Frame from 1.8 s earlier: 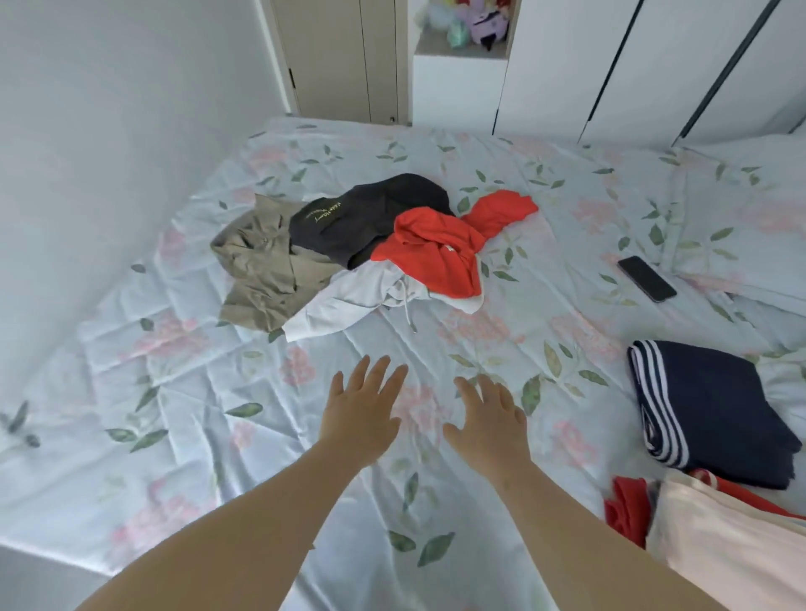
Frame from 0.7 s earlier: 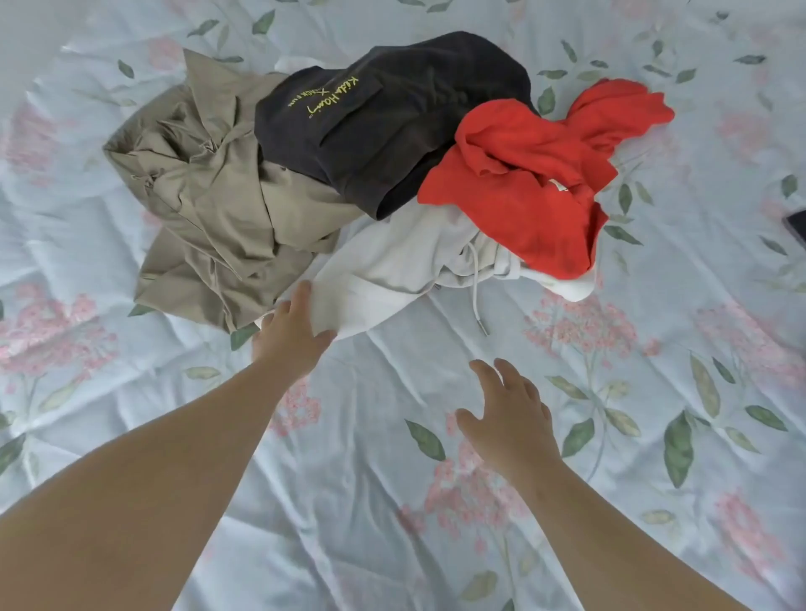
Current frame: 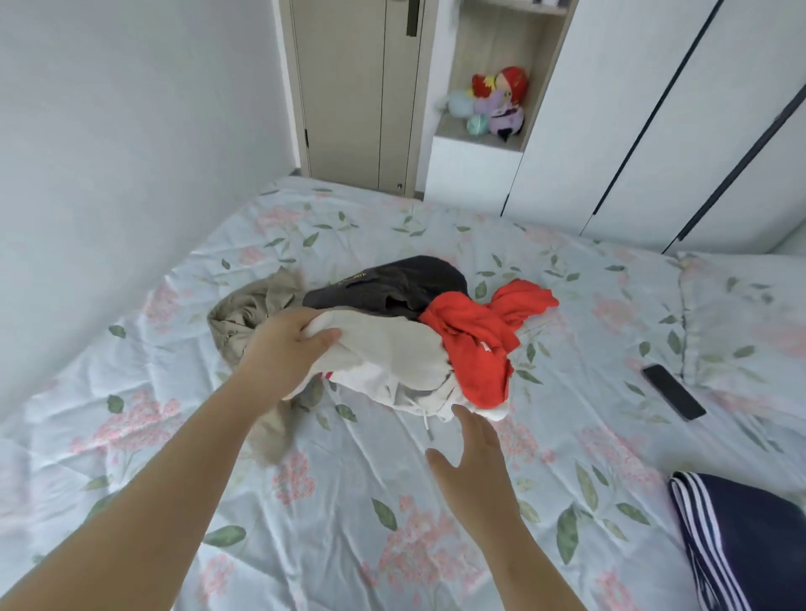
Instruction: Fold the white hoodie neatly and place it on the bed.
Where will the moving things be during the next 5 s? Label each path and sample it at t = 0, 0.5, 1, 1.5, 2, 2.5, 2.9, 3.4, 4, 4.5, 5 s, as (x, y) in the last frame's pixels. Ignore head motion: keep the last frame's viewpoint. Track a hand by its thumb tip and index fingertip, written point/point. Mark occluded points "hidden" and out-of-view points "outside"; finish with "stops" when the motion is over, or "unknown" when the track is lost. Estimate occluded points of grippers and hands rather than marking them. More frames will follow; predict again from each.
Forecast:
white zip hoodie with red stripes: (384, 359) (332, 487) (341, 575) (370, 588) (340, 534) outside outside (361, 570) (335, 606) (336, 602) (323, 589)
left hand: (335, 324)/(341, 326) (345, 316)/(325, 335) (315, 443)/(291, 407) (369, 393)/(372, 455) (265, 304)/(382, 351) (433, 534)/(433, 507) (400, 536)/(381, 509) (291, 410)/(375, 423) (275, 440)/(363, 469) (208, 414)/(327, 438) (205, 435)/(291, 427)
right hand: (430, 447)/(451, 396) (400, 499)/(450, 394) (483, 493)/(481, 530) (444, 505)/(445, 499) (426, 496)/(415, 487) (442, 467)/(466, 516) (470, 544)/(497, 565) (421, 471)/(437, 400) (420, 484)/(400, 479) (383, 450)/(372, 454) (388, 562)/(385, 570)

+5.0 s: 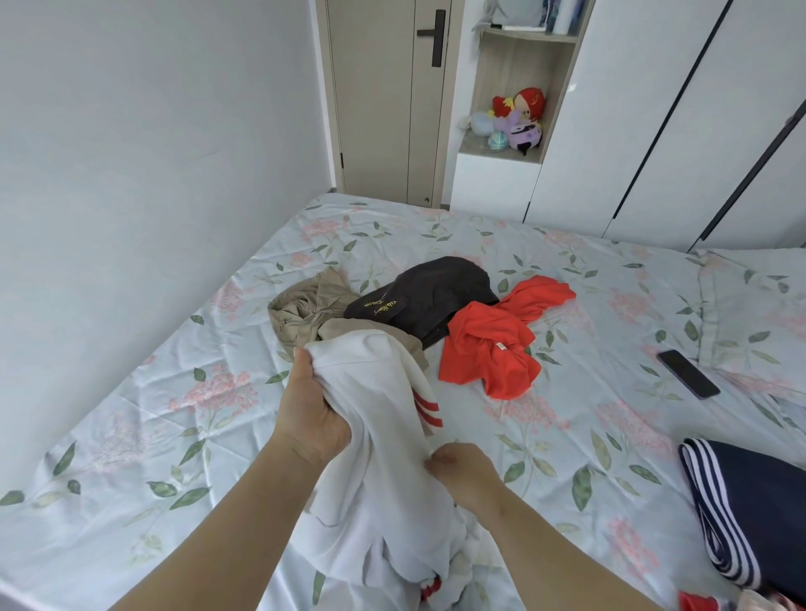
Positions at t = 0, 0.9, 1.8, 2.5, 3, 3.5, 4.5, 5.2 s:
white zip hoodie with red stripes: (380, 466) (385, 512) (384, 442) (404, 474) (415, 466) (416, 365) (483, 377) (462, 437)
left hand: (306, 343)/(358, 348) (379, 494)/(373, 473) (348, 365)/(344, 379) (303, 319)/(312, 329) (341, 347)/(341, 357) (305, 147)/(309, 160) (350, 133)/(349, 162) (484, 319)/(456, 318)
right hand: (427, 458)/(425, 465) (435, 512)/(433, 507) (488, 348)/(496, 356) (489, 351)/(475, 357) (495, 318)/(517, 336) (556, 178)/(575, 205) (641, 220)/(614, 221) (505, 287)/(494, 290)

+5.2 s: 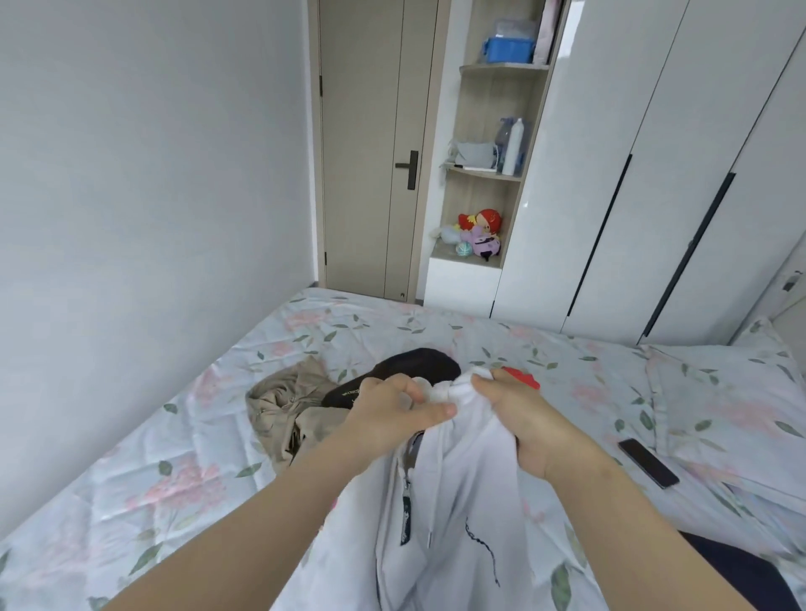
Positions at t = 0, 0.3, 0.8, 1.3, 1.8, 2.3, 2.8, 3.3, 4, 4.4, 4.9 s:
white zip hoodie with red stripes: (435, 510) (426, 503) (412, 509) (373, 578) outside (427, 609) outside outside (440, 550) (432, 593) (427, 572)
left hand: (450, 403)/(427, 402) (409, 386)/(405, 397) (348, 367)/(329, 363) (300, 382)/(289, 370) (165, 360)/(92, 353) (386, 418)/(386, 404) (391, 551)/(376, 545) (402, 526)/(387, 536) (432, 437)/(419, 416) (393, 510)/(385, 514) (401, 490)/(387, 479)
right hand: (466, 377)/(457, 379) (477, 381)/(473, 387) (513, 394)/(503, 392) (539, 400)/(525, 410) (714, 434)/(677, 454) (572, 482)/(556, 479) outside (464, 572)/(467, 593) (494, 462)/(509, 452) (499, 563)/(500, 566) (476, 511)/(492, 489)

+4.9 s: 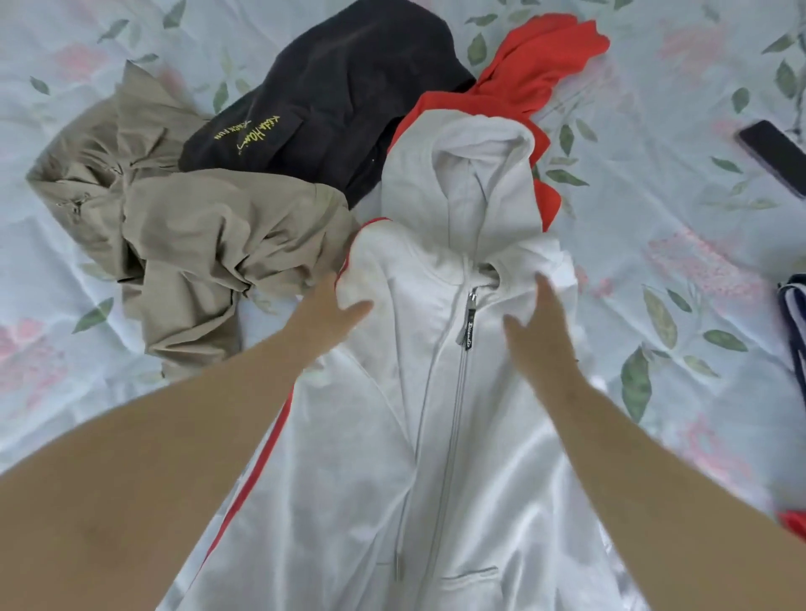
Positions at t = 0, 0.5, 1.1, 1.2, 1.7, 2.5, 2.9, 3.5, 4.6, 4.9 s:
white zip hoodie with red stripes: (435, 416) (440, 396) (442, 368) (445, 367) (438, 397) (397, 441) (419, 452) (438, 456) (498, 425) (475, 414)
khaki garment: (176, 220) (176, 220) (211, 225) (204, 186) (195, 171) stops
left hand: (371, 300)/(344, 282) (269, 287)/(244, 204) (203, 156)/(196, 178) (75, 55)/(82, 89) (340, 347)/(322, 334) (296, 423)/(291, 381) (374, 445)/(370, 395) (521, 454)/(491, 408) (631, 381)/(640, 326) (600, 363)/(578, 350)
right hand: (510, 314)/(538, 270) (373, 391)/(391, 353) (363, 400)/(389, 359) (363, 400)/(389, 359) (369, 405)/(387, 363) (391, 452)/(407, 404) (547, 463)/(545, 426) (671, 493)/(669, 502) outside outside

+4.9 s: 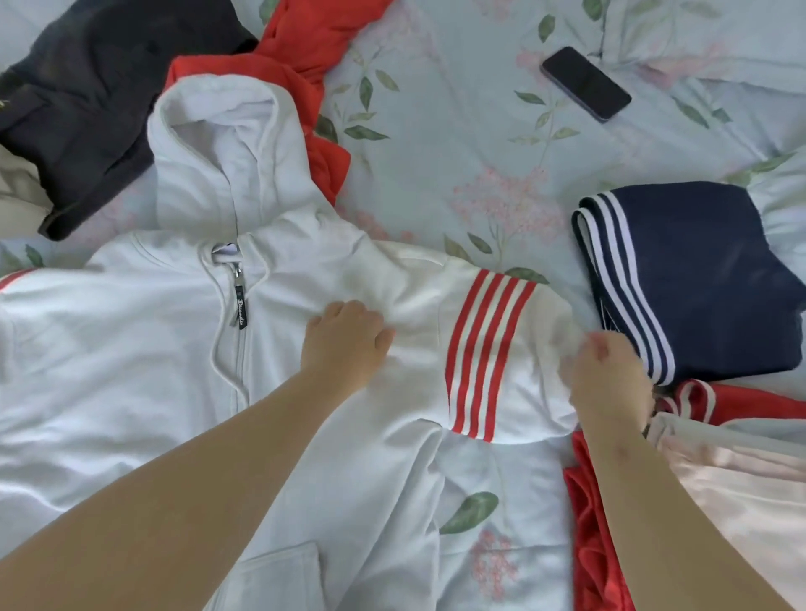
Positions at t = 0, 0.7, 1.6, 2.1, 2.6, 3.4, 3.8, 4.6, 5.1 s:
white zip hoodie with red stripes: (246, 397) (246, 399) (277, 388) (331, 336) (273, 404) (227, 477) (207, 524) (247, 540) (223, 567)
left hand: (385, 320)/(377, 311) (329, 303)/(347, 313) (463, 308)/(468, 280) (504, 242)/(499, 241) (434, 372)/(446, 340) outside outside outside outside
right hand: (587, 342)/(584, 331) (514, 348)/(534, 316) (723, 332)/(725, 367) outside (556, 389)/(572, 375) outside outside outside outside

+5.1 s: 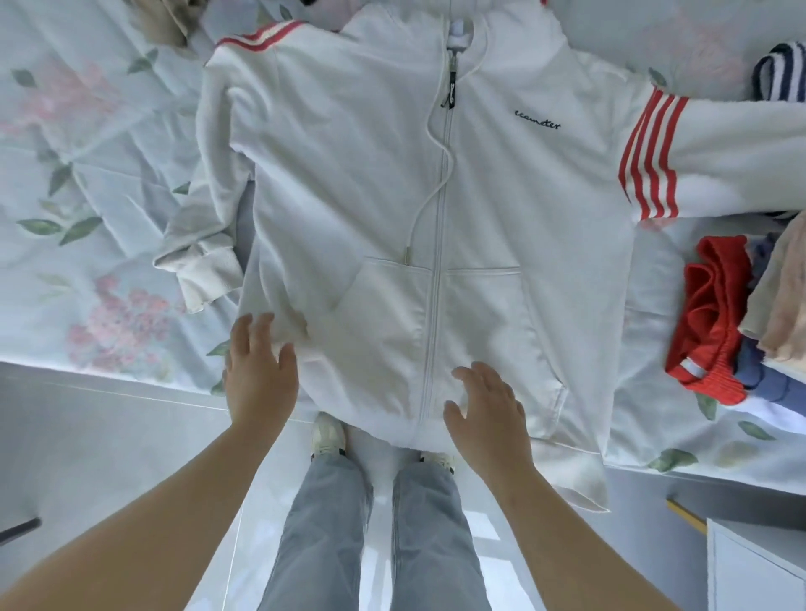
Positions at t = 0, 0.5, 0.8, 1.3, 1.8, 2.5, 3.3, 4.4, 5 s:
white zip hoodie with red stripes: (435, 227) (402, 229) (411, 238) (424, 222) (354, 174) (322, 152) (286, 120) (452, 183) (464, 172)
left hand: (287, 346)/(268, 312) (207, 309)/(211, 318) (226, 377)/(212, 363) (197, 294)/(177, 293) (129, 209)/(127, 217) (43, 187)/(74, 220) outside (591, 194)/(587, 155) (610, 162)/(600, 164)
right hand: (450, 397)/(452, 363) (404, 397)/(411, 362) (407, 389)/(416, 359) (377, 349)/(384, 319) (285, 274)/(301, 253) (228, 239)/(248, 226) (262, 194)/(285, 185) (693, 214)/(702, 224) (787, 162)/(784, 184)

